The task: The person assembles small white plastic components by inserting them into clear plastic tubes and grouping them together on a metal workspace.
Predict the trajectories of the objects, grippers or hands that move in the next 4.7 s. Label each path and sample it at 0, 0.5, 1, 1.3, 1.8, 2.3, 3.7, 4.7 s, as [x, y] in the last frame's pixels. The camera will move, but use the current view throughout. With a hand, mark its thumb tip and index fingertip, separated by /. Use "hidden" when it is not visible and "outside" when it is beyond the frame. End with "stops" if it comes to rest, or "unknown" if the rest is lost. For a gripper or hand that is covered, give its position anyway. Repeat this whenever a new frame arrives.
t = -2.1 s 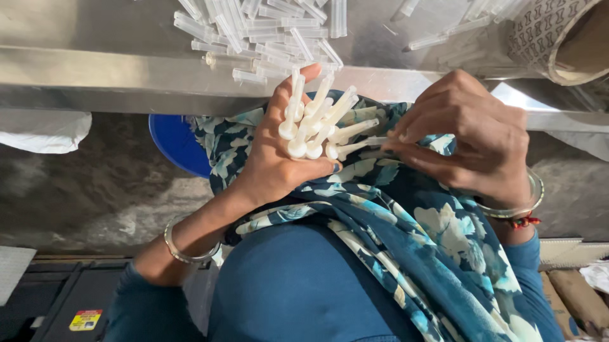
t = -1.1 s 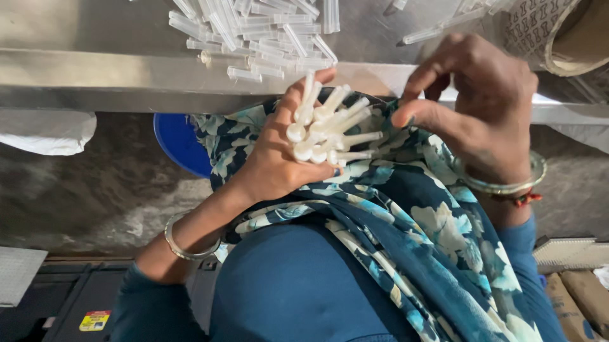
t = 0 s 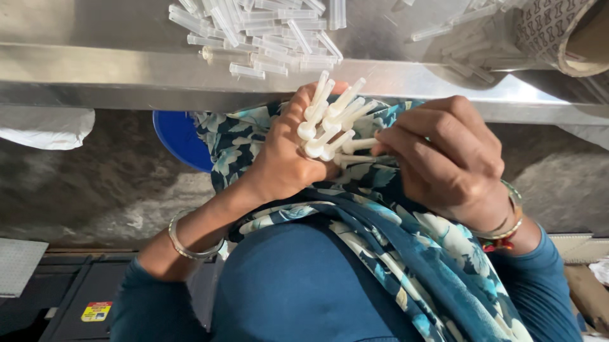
bunch of capped white plastic droppers: [331, 128] [333, 125] [309, 113] [118, 24] hidden hidden hidden hidden
left hand: [342, 164]/[350, 112] [340, 157]/[342, 88] [326, 170]/[326, 68] [163, 80]/outside outside unknown
right hand: [384, 136]/[384, 129] [382, 140]/[372, 129] [432, 95]/[458, 59] [419, 80]/[426, 60] [395, 88]/[393, 64] unknown

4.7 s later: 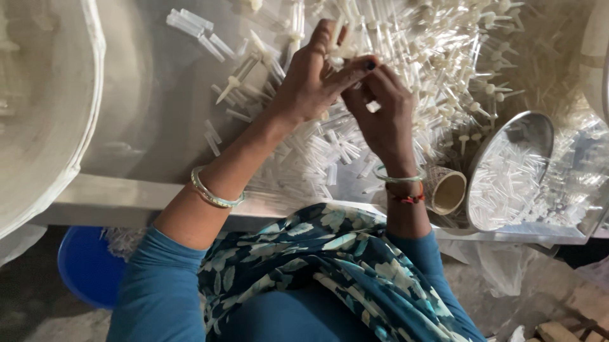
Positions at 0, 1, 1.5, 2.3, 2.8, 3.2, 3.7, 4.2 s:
bunch of white plastic droppers: [339, 51] [341, 49] hidden hidden [348, 47] [300, 31] hidden hidden
right hand: [350, 91]/[353, 78] [369, 100]/[370, 92] [346, 105]/[355, 90] [345, 125]/[347, 108] [355, 88]/[361, 68] [363, 69]/[379, 41] [373, 72]/[396, 59] [359, 37]/[366, 32]

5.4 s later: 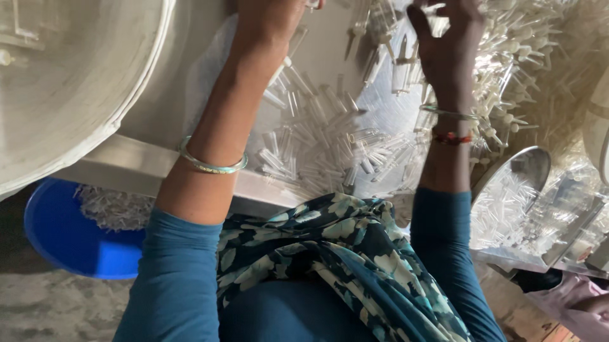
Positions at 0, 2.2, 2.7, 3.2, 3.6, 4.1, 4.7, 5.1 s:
bunch of white plastic droppers: hidden hidden hidden outside outside [338, 1] [392, 82] [387, 102]
small bunch of white plastic droppers: hidden hidden hidden [316, 71] [407, 33] [348, 62] [444, 128] [417, 121]

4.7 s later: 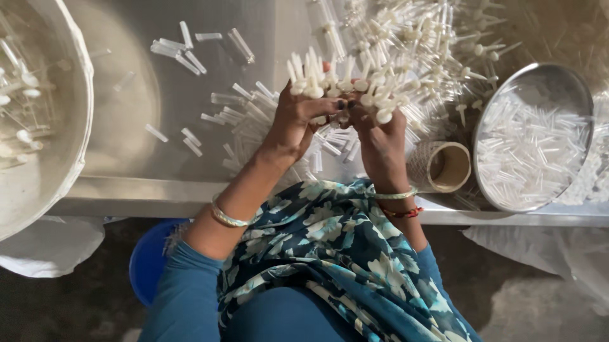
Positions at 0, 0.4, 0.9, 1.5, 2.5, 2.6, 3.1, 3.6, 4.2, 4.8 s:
bunch of white plastic droppers: [319, 78] [315, 99] [324, 107] [319, 100] [317, 99] [314, 98] [322, 110] [320, 114] [321, 173] [311, 194]
small bunch of white plastic droppers: [383, 93] [360, 98] hidden hidden hidden hidden hidden hidden hidden hidden
left hand: [334, 111]/[329, 73] [343, 116]/[334, 80] [352, 124]/[331, 96] [347, 121]/[326, 91] [329, 119]/[323, 96] [326, 118]/[324, 101] [333, 133]/[330, 106] [335, 139]/[329, 110] [331, 205]/[327, 161] [322, 226]/[310, 171]
right hand: [357, 108]/[354, 93] [350, 115]/[372, 90] [334, 141]/[354, 99] [328, 142]/[348, 101] [324, 166]/[333, 129] [327, 173]/[330, 138] [342, 132]/[368, 101] [327, 158]/[366, 112] [344, 196]/[349, 181] [346, 177]/[343, 164]

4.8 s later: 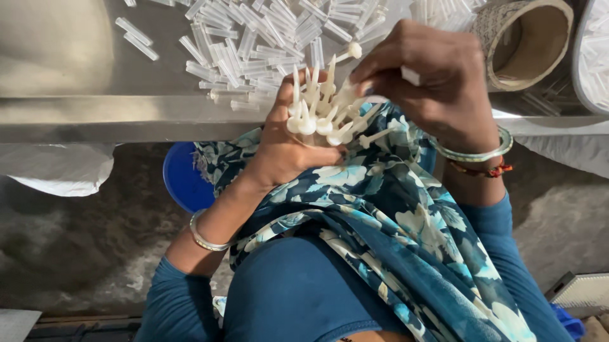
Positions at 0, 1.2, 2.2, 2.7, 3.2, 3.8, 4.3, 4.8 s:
bunch of white plastic droppers: [324, 109] [292, 153] [295, 160] [289, 155] [302, 161] [309, 168] stops
clear plastic tube cap: hidden hidden hidden hidden [400, 64] [354, 150] [350, 155] [349, 153]
left hand: [340, 153]/[322, 73] [316, 193]/[290, 119] [315, 201]/[296, 128] [313, 195]/[283, 121] [320, 201]/[303, 125] [317, 205]/[314, 134] [328, 202]/[326, 132] [319, 207]/[322, 149]
right hand: [375, 86]/[371, 64] [352, 116]/[345, 106] [371, 165]/[354, 149] [436, 137]/[428, 125] [420, 83]/[404, 63] [372, 152]/[367, 142] [373, 150]/[364, 138] [389, 159]/[383, 147]

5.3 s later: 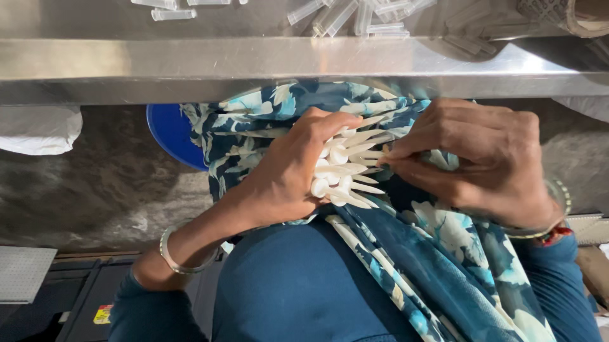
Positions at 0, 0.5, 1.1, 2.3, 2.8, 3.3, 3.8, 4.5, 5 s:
bunch of white plastic droppers: [344, 166] [333, 146] [334, 154] [343, 161] [347, 158] [341, 157] [345, 162] [347, 158] [354, 173]
left hand: [340, 187]/[355, 120] [342, 186]/[344, 111] [337, 194]/[338, 109] [346, 191]/[347, 110] [342, 195]/[353, 98] [336, 199]/[354, 95] [341, 196]/[356, 98] [342, 193]/[355, 97] [331, 154]/[342, 109]
right hand: [401, 166]/[403, 154] [405, 84]/[415, 84] [414, 118]/[414, 92] [402, 124]/[401, 107] [389, 108]/[396, 93] [415, 136]/[406, 118] [375, 146]/[406, 126] [415, 99]/[414, 89] [370, 152]/[365, 133]

